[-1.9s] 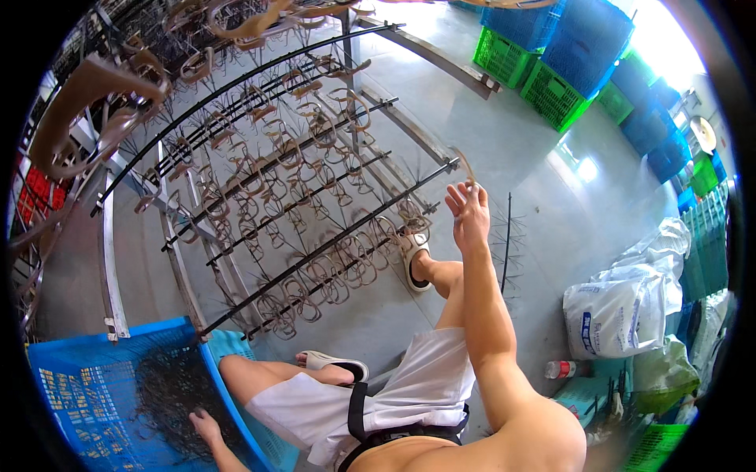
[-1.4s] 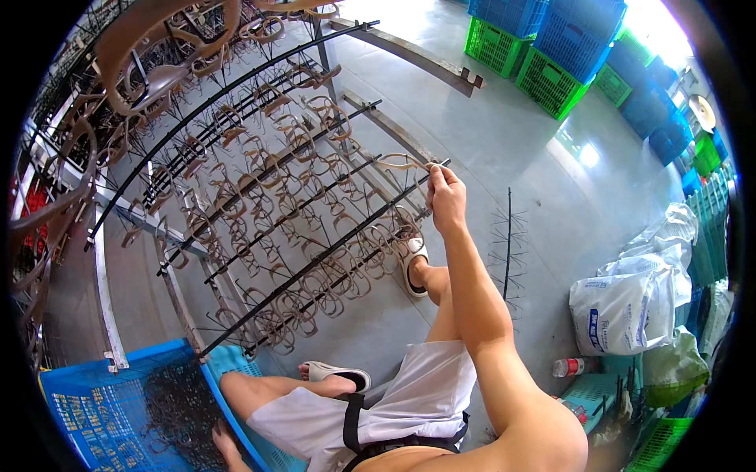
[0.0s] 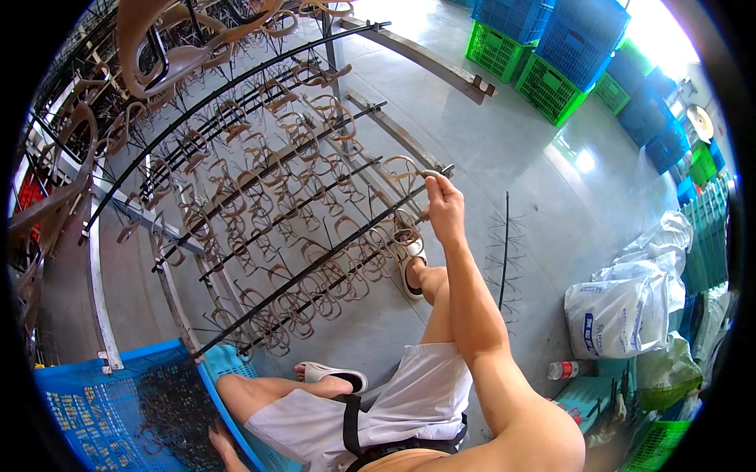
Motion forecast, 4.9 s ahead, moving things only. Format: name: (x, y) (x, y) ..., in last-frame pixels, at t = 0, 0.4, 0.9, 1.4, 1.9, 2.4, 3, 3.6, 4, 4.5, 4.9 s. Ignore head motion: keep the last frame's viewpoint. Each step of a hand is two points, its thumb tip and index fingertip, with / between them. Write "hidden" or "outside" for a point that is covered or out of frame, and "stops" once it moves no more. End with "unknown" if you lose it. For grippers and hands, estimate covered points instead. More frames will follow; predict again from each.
brown eyeglass frame: hidden hidden (242, 436) (330, 303) (384, 194) (375, 194) (368, 200) stops
brown eyeglass frame: hidden hidden (225, 429) (310, 361) (324, 354) (330, 342) (320, 346) stops
left hand: (215, 417)/(217, 421) (194, 430)/(198, 432) (182, 431)/(209, 438) (307, 390)/(305, 374) (279, 391)/(274, 376) (288, 385)/(284, 371) (280, 391)/(274, 375) (283, 393)/(279, 375) stops
right hand: (429, 179)/(423, 179) (437, 168)/(437, 168) (254, 420)/(223, 389) (353, 324)/(341, 314) (402, 199)/(392, 201) (392, 204)/(382, 216) (384, 212)/(380, 202) stops

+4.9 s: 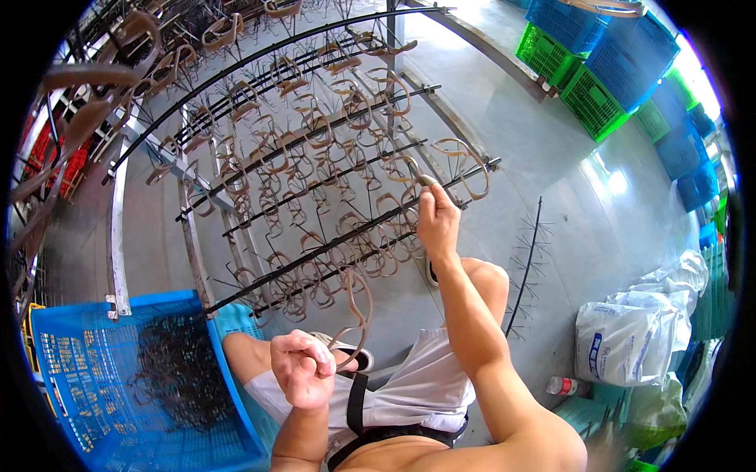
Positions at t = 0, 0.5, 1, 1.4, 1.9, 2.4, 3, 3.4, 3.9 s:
brown eyeglass frame: (354, 320) (359, 320) (348, 311) (396, 215) (369, 201) (360, 203) (364, 205) (368, 204) (377, 199)
left hand: (306, 362)/(303, 342) (309, 362)/(306, 343) (298, 366)/(292, 343) (331, 348)/(321, 325) (216, 385)/(207, 388) (212, 372)/(205, 372) (199, 368)/(198, 364) (199, 367)/(199, 364) (195, 367)/(200, 370)
right hand: (427, 192)/(425, 181) (435, 187)/(430, 179) (421, 234)/(430, 215) (410, 245)/(402, 232) (384, 209)/(376, 202) (382, 212)/(377, 202) (380, 213)/(379, 204) (383, 209)/(381, 203) (388, 204)/(386, 197)

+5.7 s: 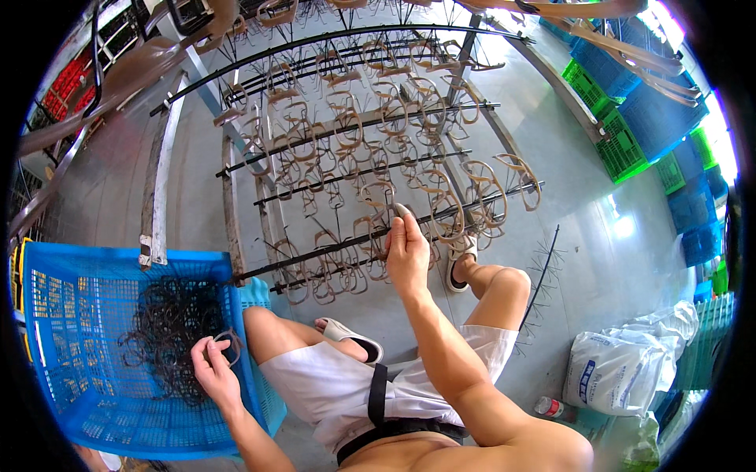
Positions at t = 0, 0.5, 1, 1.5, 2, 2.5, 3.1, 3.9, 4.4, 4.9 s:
brown eyeglass frame: (223, 348) (229, 346) (297, 356) (360, 224) (353, 225) (344, 228) (335, 230) hidden hidden (351, 236)
brown eyeglass frame: hidden hidden hidden hidden hidden hidden hidden hidden (217, 333) (232, 330)
left hand: (209, 343)/(211, 336) (211, 342)/(214, 335) (242, 347)/(252, 346) (207, 324)/(202, 329) (227, 347)/(225, 350) (221, 349)/(220, 350) (230, 358)/(223, 357) (202, 352)/(200, 355) (221, 364)/(221, 356) (251, 370)/(235, 342)
right hand: (396, 219)/(393, 213) (400, 218)/(399, 209) (371, 296)/(381, 264) (372, 239)/(369, 225) (364, 238)/(355, 232) (343, 241)/(345, 225) (340, 243)/(343, 226) (295, 321)/(296, 290) (225, 341)/(228, 347) (243, 329)/(246, 333)

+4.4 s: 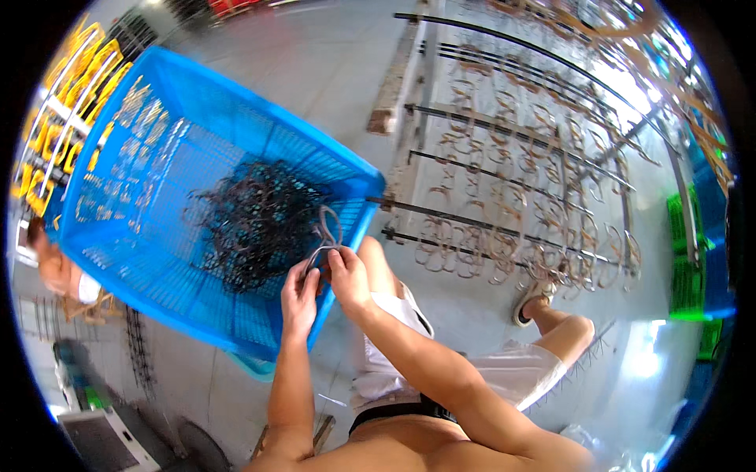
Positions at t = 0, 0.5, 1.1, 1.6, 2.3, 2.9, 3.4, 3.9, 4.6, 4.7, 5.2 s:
brown eyeglass frame: (326, 240) (341, 246) (367, 222) (454, 212) (448, 212) (447, 208) (451, 211) (442, 210) (441, 209) (440, 206) (460, 230)
brown eyeglass frame: hidden (331, 273) (307, 249) (308, 250) (388, 213) (389, 210) (390, 212) (396, 210) (403, 209) (400, 206) (424, 220)
left hand: (313, 270)/(315, 263) (350, 291)/(342, 258) (322, 260)/(324, 258) (323, 255)/(335, 260) (429, 225)/(421, 215) (430, 218)/(426, 216) (432, 218)/(428, 218) (421, 216)/(423, 217) (423, 212)/(427, 220) (418, 212)/(422, 218) (291, 243)/(280, 234)
right hand: (330, 251)/(325, 259) (359, 250)/(355, 255) (396, 242)/(395, 231) (468, 225)/(475, 214) (449, 223)/(459, 210) (450, 223)/(465, 208) (452, 226)/(468, 213) (441, 223)/(457, 204) (444, 224)/(460, 204) (444, 226)/(461, 205) (593, 319)/(595, 311)

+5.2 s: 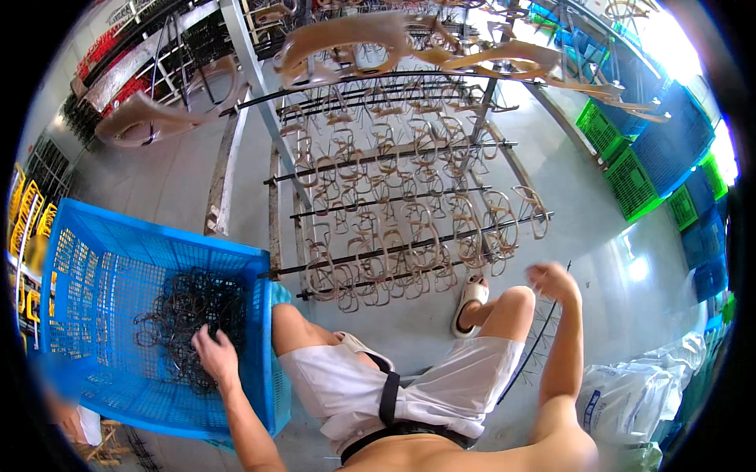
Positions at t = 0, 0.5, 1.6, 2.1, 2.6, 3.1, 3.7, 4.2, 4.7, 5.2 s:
black rod with wire prongs: (415, 244) (419, 233) hidden hidden hidden (384, 109) stops
black rod with wire prongs: (540, 335) (540, 335) (540, 335) (523, 324) (539, 356) (572, 367) (432, 246) (417, 252) (415, 257) (417, 246)
left hand: (220, 331)/(210, 327) (268, 273)/(263, 262) (201, 179)/(198, 168) (254, 244)/(249, 238) (250, 253)/(247, 247) (500, 265)/(514, 277) (303, 252)/(314, 258) (233, 309)/(227, 310) (231, 315)/(226, 311) (235, 324)/(234, 326)
right hand: (524, 282)/(525, 274) (558, 213)/(560, 205) (616, 295)/(617, 293) (501, 378)/(495, 391) (538, 406)/(536, 408) (639, 453)/(641, 457) (537, 240)/(541, 231) (525, 232)/(532, 226) (523, 235)/(530, 229) (503, 226)/(515, 216)

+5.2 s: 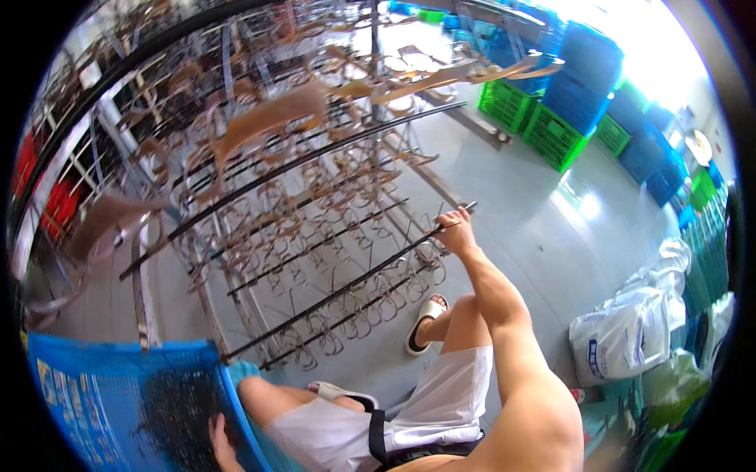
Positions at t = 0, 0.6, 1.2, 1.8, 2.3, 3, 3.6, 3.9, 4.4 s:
brown eyeglass frame: hidden (300, 375) (384, 369) (448, 217) (445, 211) (433, 220) stops
brown eyeglass frame: hidden (271, 393) (323, 359) (354, 362) (344, 358) (336, 369) (349, 364) (349, 364) (336, 363)
left hand: (218, 412)/(218, 413) (299, 405)/(282, 395) (345, 375)/(341, 369) (370, 379)/(336, 342) (358, 378)/(348, 364) (349, 384)/(339, 374) (357, 378)/(352, 367) (357, 379)/(353, 369) (346, 374)/(341, 367)
right hand: (431, 235)/(440, 221) (332, 394)/(326, 368) (420, 354)/(409, 351) (465, 216)/(458, 214) (458, 214)/(452, 215) (445, 222)/(440, 219) stops

